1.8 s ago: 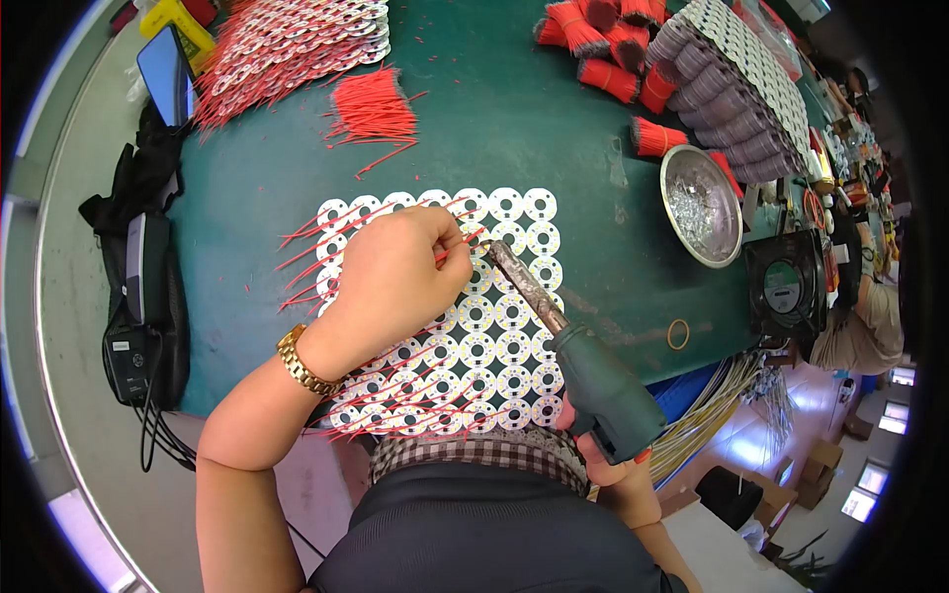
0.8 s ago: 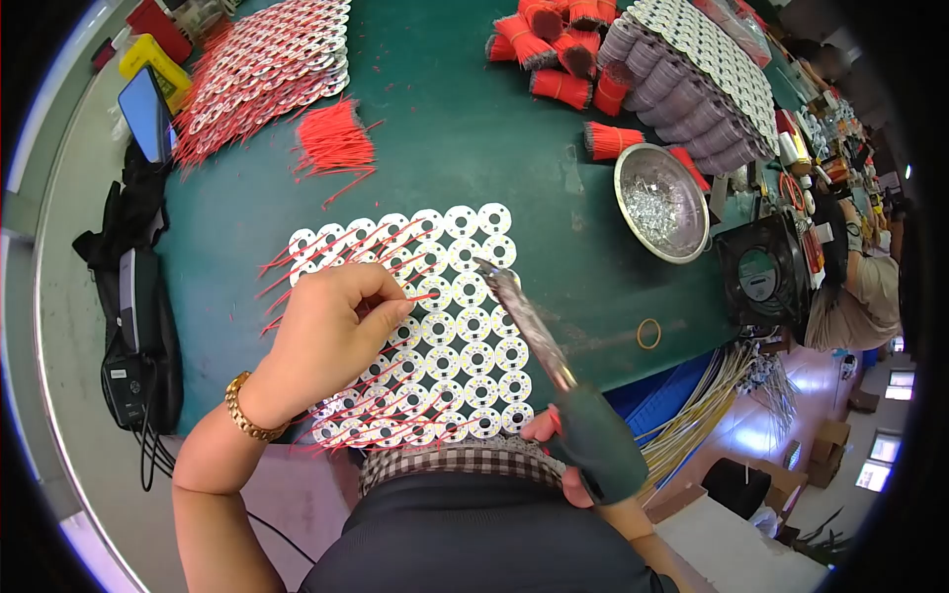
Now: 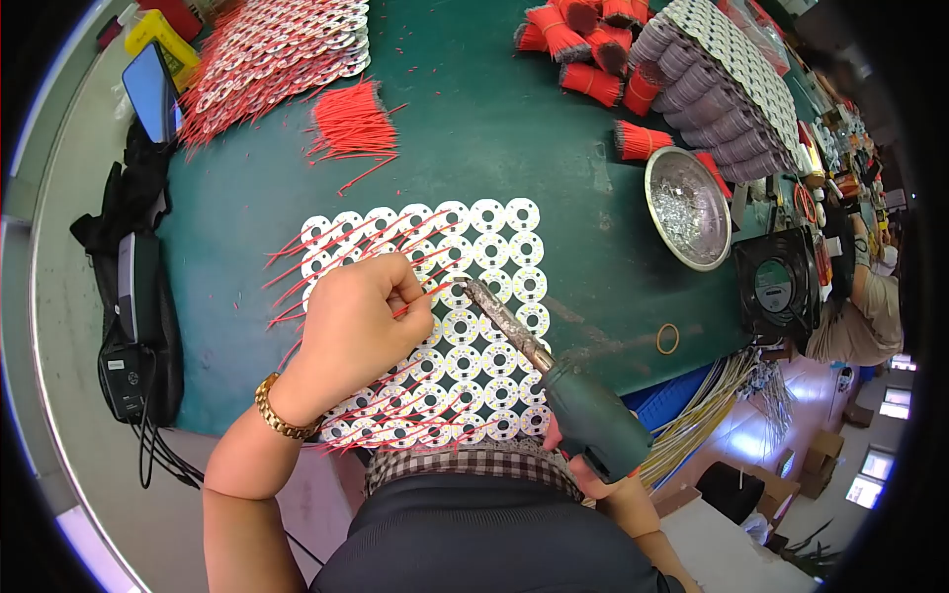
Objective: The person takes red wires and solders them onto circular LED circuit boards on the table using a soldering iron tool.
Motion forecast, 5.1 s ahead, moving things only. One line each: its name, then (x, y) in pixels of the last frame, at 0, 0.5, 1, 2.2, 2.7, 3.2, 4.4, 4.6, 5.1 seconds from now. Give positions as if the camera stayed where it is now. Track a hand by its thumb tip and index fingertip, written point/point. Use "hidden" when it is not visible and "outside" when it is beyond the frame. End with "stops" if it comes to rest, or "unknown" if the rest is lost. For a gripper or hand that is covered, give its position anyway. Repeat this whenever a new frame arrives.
green soldering gun: (571, 390) (566, 401) (563, 403) (595, 422) (598, 417) (580, 412) (593, 415) (578, 412) (578, 411)
small bunch of red wires: (415, 301) (415, 303) (415, 303) (434, 298) (450, 283) (459, 282) stops
left hand: (414, 302)/(402, 307) (417, 303)/(403, 305) (417, 302)/(402, 306) (440, 295)/(433, 297) (442, 295)/(429, 294) (444, 293)/(440, 297) stops
right hand: (558, 464)/(552, 405) (539, 475)/(548, 422) (531, 481)/(547, 426) (565, 465)/(560, 439) (557, 485)/(554, 438) (548, 490)/(553, 427) (547, 487)/(558, 427) (543, 484)/(549, 425) (542, 481)/(547, 431)

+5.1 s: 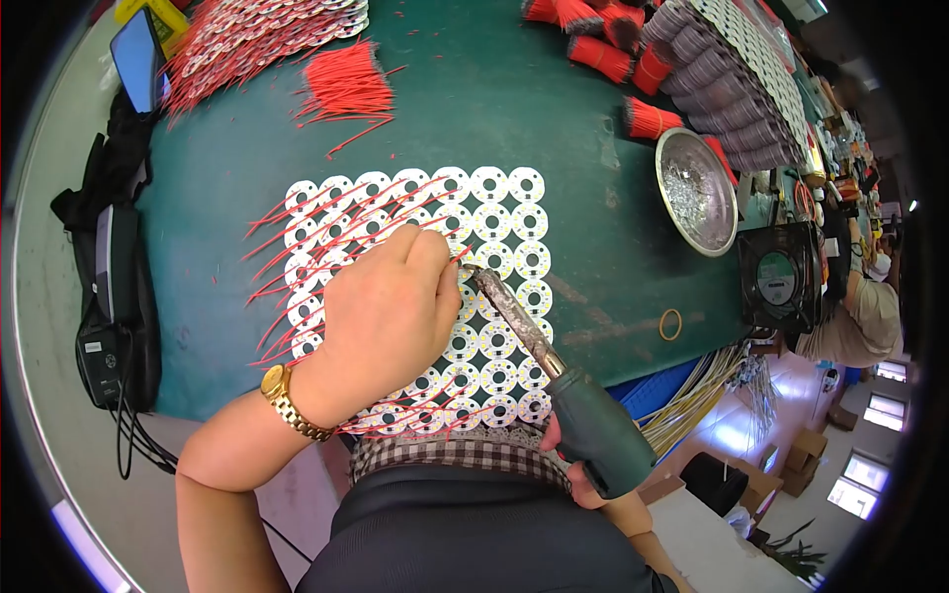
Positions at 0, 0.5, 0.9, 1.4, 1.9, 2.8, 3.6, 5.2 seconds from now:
green soldering gun: (577, 397) (578, 396) (609, 401) (608, 380) (601, 412) (569, 418) (579, 424) (597, 428)
small bunch of red wires: (457, 258) (458, 258) (458, 258) (418, 271) (420, 316) (420, 316) (419, 314) (423, 337)
right hand: (538, 471)/(545, 417) (539, 472)/(545, 420) (578, 470)/(564, 414) (585, 469)/(574, 381) (566, 490)/(555, 435) (538, 490)/(548, 431) (544, 494)/(552, 426) (560, 493)/(563, 440)

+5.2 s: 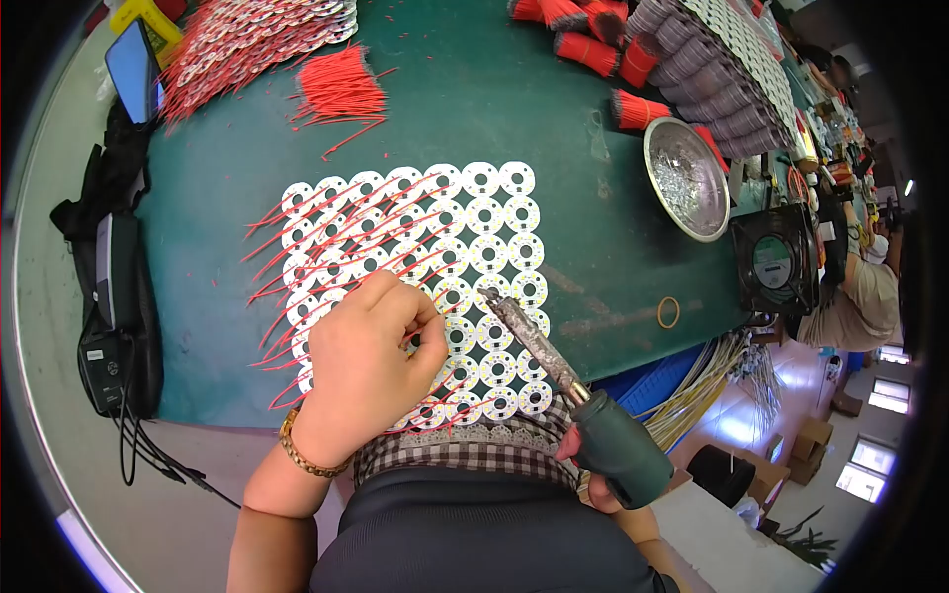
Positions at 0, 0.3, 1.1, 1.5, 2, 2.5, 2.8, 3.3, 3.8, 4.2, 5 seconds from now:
green soldering gun: (599, 418) (585, 421) (578, 422) (611, 423) (612, 398) (610, 394) (601, 399) (597, 401) (596, 387) (602, 404) (566, 413)
panel of white circular LED boards: (414, 295) (414, 295) (414, 295) (414, 295) (414, 297) (411, 261) stops
small bunch of red wires: hidden hidden hidden hidden hidden (335, 101) (349, 104) (326, 98) (419, 249) (394, 304) (397, 318)
left hand: (427, 321)/(422, 324) (426, 321)/(422, 324) (424, 318)/(420, 324) (426, 321)/(421, 327) (464, 357)/(431, 228) (344, 127)/(337, 105) (347, 124)/(337, 115) (331, 90)/(333, 77) (393, 243)/(392, 232) (407, 297)/(397, 305) (413, 309)/(403, 315)
right hand: (566, 484)/(566, 432) (551, 497)/(561, 435) (546, 498)/(563, 431) (559, 474)/(555, 435) (577, 446)/(574, 398) (584, 467)/(578, 397) (574, 474)/(574, 390) (567, 470)/(566, 405) (572, 461)/(571, 383) (565, 465)/(564, 414) (544, 490)/(546, 422)

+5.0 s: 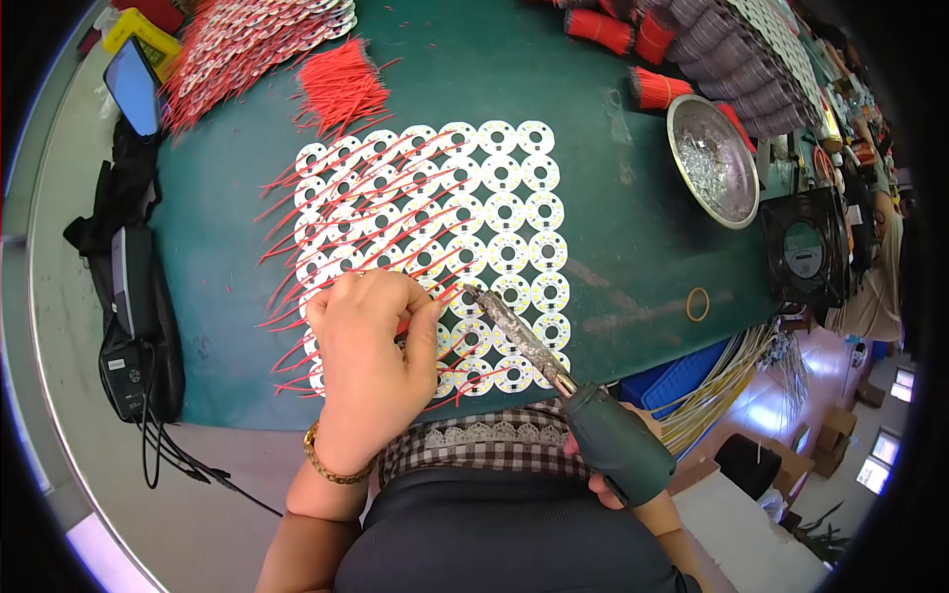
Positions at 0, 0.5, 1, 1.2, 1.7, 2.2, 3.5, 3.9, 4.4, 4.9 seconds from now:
green soldering gun: (592, 412) (588, 415) (631, 408) (638, 403) (632, 401) (612, 403) (623, 413) (631, 415) (620, 426) (597, 423)
small bunch of red wires: (411, 320) (409, 321) (409, 323) (401, 320) (437, 306) (462, 336) (469, 333) (434, 321) (456, 307) (467, 302)
left hand: (429, 310)/(418, 317) (426, 308)/(415, 315) (427, 309)/(416, 316) (420, 307)/(409, 313) (441, 316)/(432, 310) (453, 335)/(453, 337) (456, 334)/(453, 334) (435, 325)/(430, 327) (453, 311)/(447, 317) (457, 312)/(450, 313)
right hand: (567, 493)/(571, 421) (557, 492)/(573, 430) (608, 437)/(586, 425) (605, 458)/(600, 430) (606, 482)/(588, 418) (602, 488)/(579, 421) (607, 438)/(588, 424) (576, 467)/(583, 431) (586, 485)/(583, 432) (570, 500)/(576, 440)

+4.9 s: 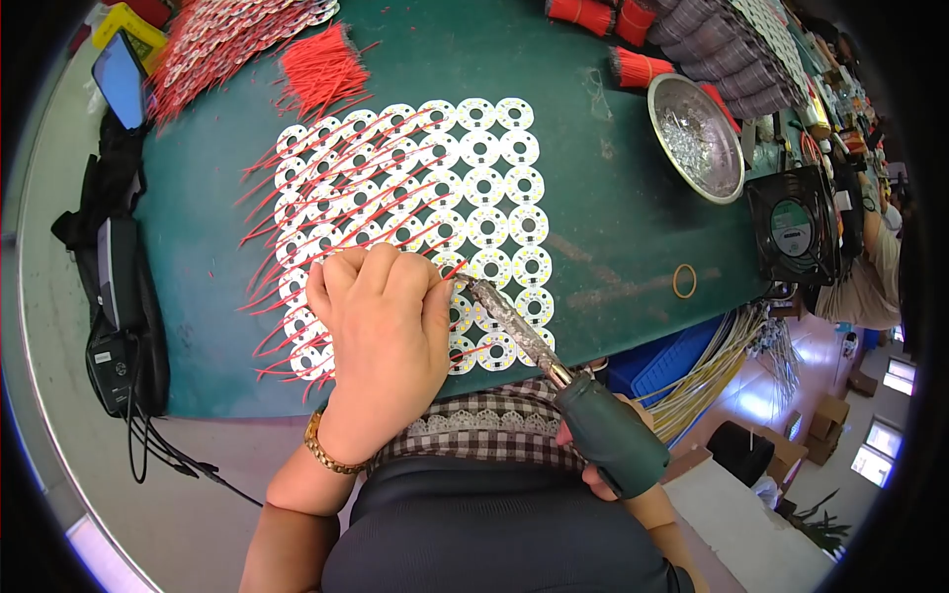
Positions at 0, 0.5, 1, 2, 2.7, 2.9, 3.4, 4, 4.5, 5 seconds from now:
green soldering gun: (586, 403) (582, 406) (587, 410) (635, 369) (651, 346) (649, 338) (702, 327) (637, 359) (613, 360) (601, 366)
panel of white circular LED boards: (405, 234) (405, 234) (405, 234) (369, 326) (392, 299) stops
small bunch of red wires: (446, 276) (448, 273) (449, 274) (291, 302) (480, 223) (484, 200) (478, 174) (445, 210) stops
left hand: (437, 288)/(429, 289) (440, 289)/(432, 284) (435, 286)/(429, 289) (287, 317)/(285, 310) (466, 229)/(471, 221) (470, 206)/(475, 195) (469, 180)/(465, 184) (461, 212)/(449, 213) (457, 217)/(449, 225) (457, 216)/(447, 222)
right hand: (561, 483)/(565, 421) (561, 483)/(564, 428) (569, 474)/(573, 422) (607, 456)/(598, 370) (639, 441)/(606, 348) (642, 434)/(603, 339) (667, 419)/(657, 331) (591, 421)/(596, 357) (565, 425)/(576, 375) (569, 411)/(580, 357)

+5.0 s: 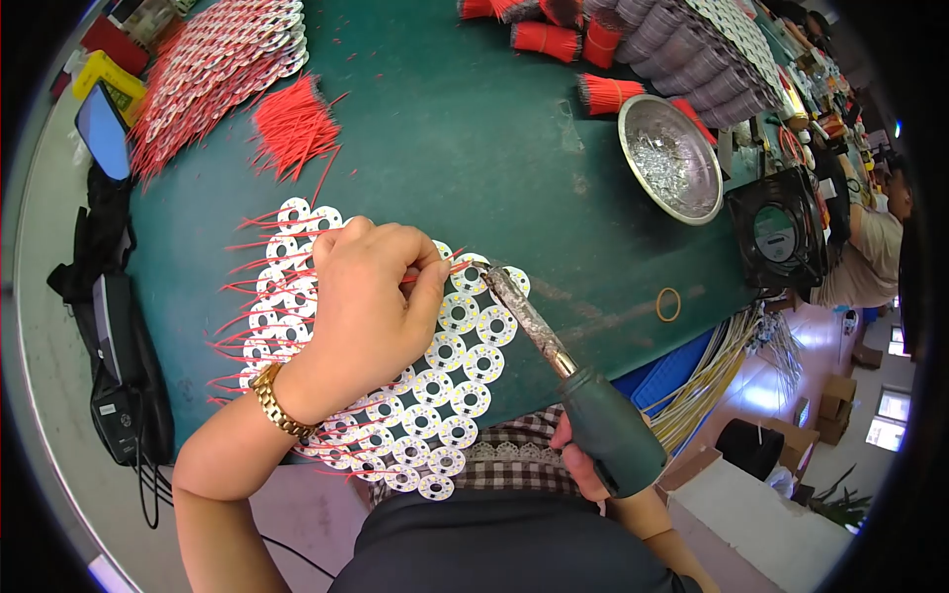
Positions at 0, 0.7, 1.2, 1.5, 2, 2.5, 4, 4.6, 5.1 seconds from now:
green soldering gun: (587, 397) (594, 396) (605, 396) (616, 399) (613, 404) (593, 412) (603, 419) (591, 418) (595, 427)
small bunch of red wires: (423, 271) (423, 271) (423, 269) (421, 270) (433, 290) (436, 289) (441, 306) stops
left hand: (434, 269)/(425, 276) (436, 266)/(424, 274) (434, 265)/(423, 273) (431, 267)/(422, 276) (436, 290)/(429, 297) (437, 289)/(429, 296) (425, 319)/(411, 323) stops
right hand: (559, 443)/(566, 390) (566, 433)/(566, 407) (569, 431)/(575, 407) (565, 448)/(581, 391) (575, 463)/(582, 415) (570, 439)/(573, 433) (571, 477)/(571, 429) (560, 469)/(563, 443) (568, 455)/(558, 440)

